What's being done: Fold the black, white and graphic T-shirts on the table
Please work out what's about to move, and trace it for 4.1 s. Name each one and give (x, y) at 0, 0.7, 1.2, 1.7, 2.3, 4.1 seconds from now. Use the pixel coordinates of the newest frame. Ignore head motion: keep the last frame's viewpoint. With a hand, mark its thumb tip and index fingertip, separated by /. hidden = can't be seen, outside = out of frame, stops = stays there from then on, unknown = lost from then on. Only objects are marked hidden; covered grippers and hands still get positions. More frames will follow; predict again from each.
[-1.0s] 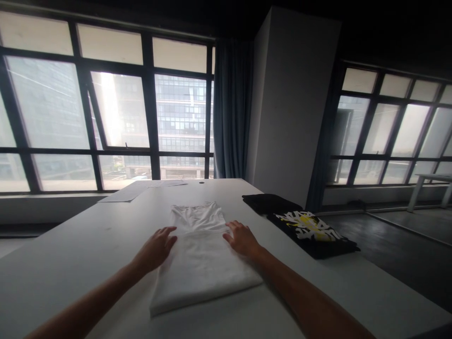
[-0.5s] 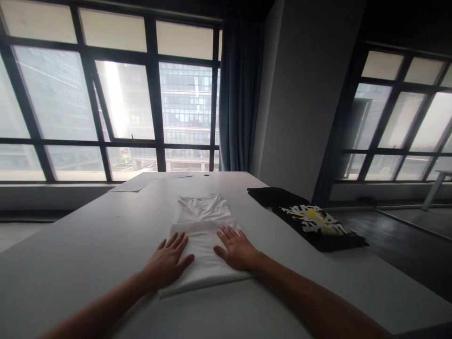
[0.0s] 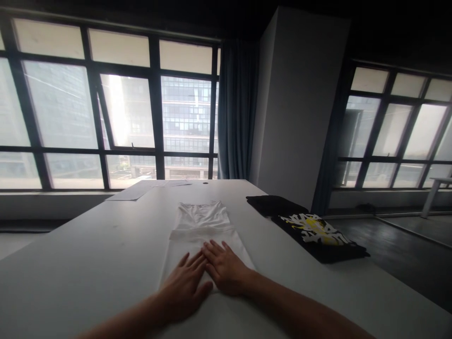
white T-shirt: (205, 242) (206, 243) (206, 242) (198, 243) stops
left hand: (211, 273)/(213, 251) (185, 242)/(188, 233) (175, 259)/(180, 262) (165, 236)/(171, 236) (173, 238)/(174, 228) (186, 245)/(182, 233)
right hand: (205, 260)/(203, 243) (228, 241)/(224, 232) (241, 254)/(233, 250) (236, 218)/(233, 219) (223, 234)/(222, 230) (215, 235)/(222, 233)

